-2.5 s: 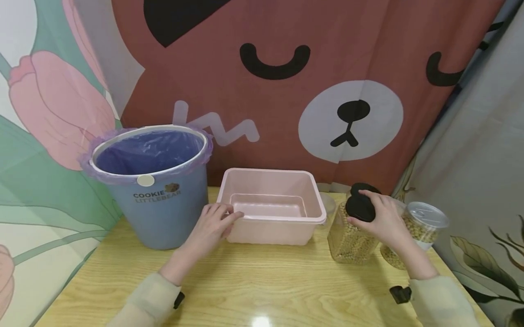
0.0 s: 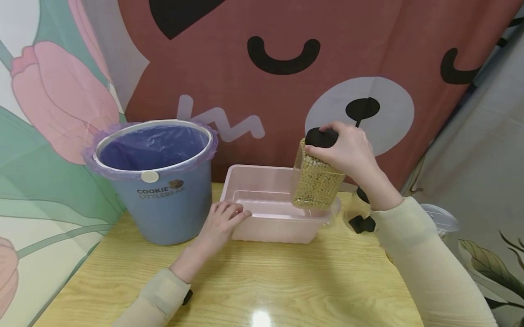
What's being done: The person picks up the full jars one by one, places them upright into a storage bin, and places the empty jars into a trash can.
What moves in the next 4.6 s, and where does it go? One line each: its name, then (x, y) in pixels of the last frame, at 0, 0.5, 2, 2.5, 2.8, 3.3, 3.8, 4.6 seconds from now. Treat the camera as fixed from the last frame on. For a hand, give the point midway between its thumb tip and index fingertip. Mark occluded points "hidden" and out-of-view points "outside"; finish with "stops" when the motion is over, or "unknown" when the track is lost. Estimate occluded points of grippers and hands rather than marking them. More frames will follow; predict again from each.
square jar of grain with black lid: (318, 173) (279, 181) (247, 194) (252, 193) stops
jar of beans with white label: (438, 224) (438, 224) (438, 224) (438, 224) (438, 224) (438, 224) (438, 224) (424, 239)
right hand: (316, 140) (274, 152) (244, 177) (254, 170) (275, 159) (343, 150) (429, 168) (453, 218)

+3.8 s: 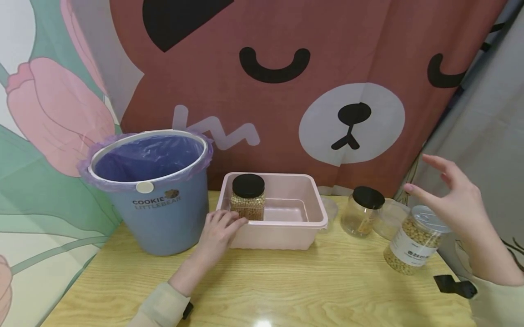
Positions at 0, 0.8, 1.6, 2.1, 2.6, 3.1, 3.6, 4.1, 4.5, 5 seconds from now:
jar of beans with white label: (414, 241) (415, 240) (402, 237) (383, 211) (357, 179) (319, 168) (295, 187) (288, 197) stops
right hand: (419, 170) (446, 218) (421, 212) (400, 182) (375, 143) (332, 137) (302, 162) (292, 179) (290, 185) (293, 187)

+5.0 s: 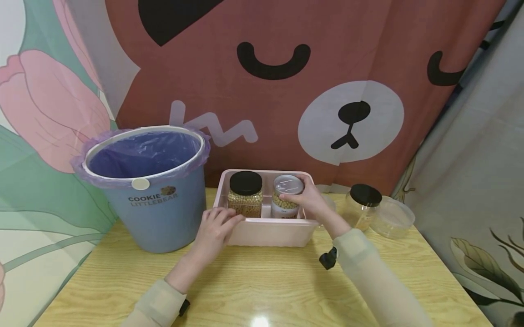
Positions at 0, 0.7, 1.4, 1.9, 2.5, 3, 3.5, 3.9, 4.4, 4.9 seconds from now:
empty clear jar with black lid: (359, 209) (359, 209) (359, 209) (359, 209) (360, 209) (366, 206) (368, 189) (354, 166) (304, 136) (255, 117)
left hand: (242, 221) (231, 216) (175, 173) (172, 177) (174, 184) stops
right hand: (291, 185) (334, 174) (381, 190) (376, 194) (371, 195) (380, 187) (384, 164) (370, 138) (316, 103) (266, 84)

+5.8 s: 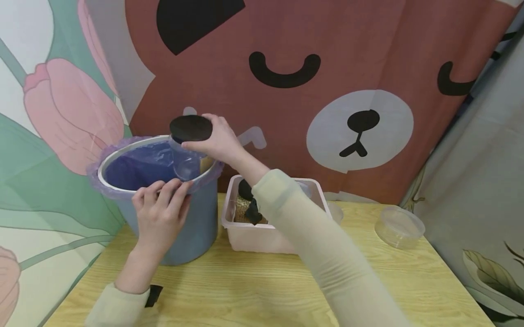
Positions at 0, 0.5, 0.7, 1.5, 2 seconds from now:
empty clear jar with black lid: (192, 148) (189, 169) (188, 171) hidden hidden
right hand: (195, 129) (192, 160) (193, 164) (214, 142) (267, 127)

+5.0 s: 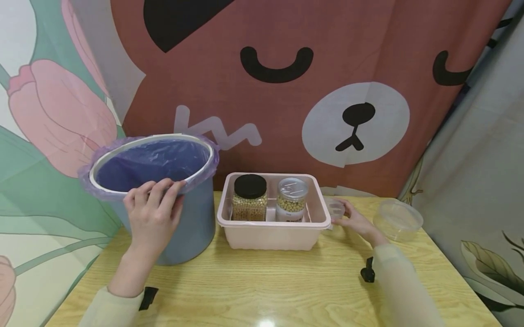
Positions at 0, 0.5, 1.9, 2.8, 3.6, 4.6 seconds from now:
small clear jar with clear lid: (334, 213) (344, 209) (316, 147) (226, 132) (190, 143) hidden
right hand: (336, 209) (353, 204) (326, 135) (234, 119) (198, 134) (214, 135)

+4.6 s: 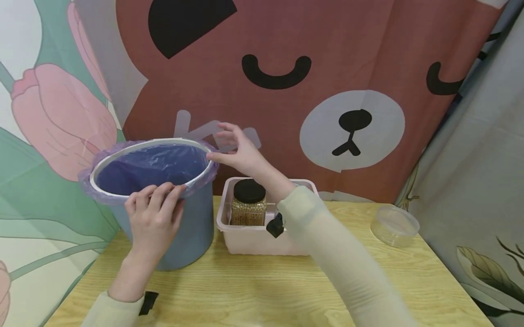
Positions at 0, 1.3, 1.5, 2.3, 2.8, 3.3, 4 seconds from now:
right hand: (215, 139) (345, 131) (365, 139) (410, 194) (416, 218) (411, 224) (408, 223)

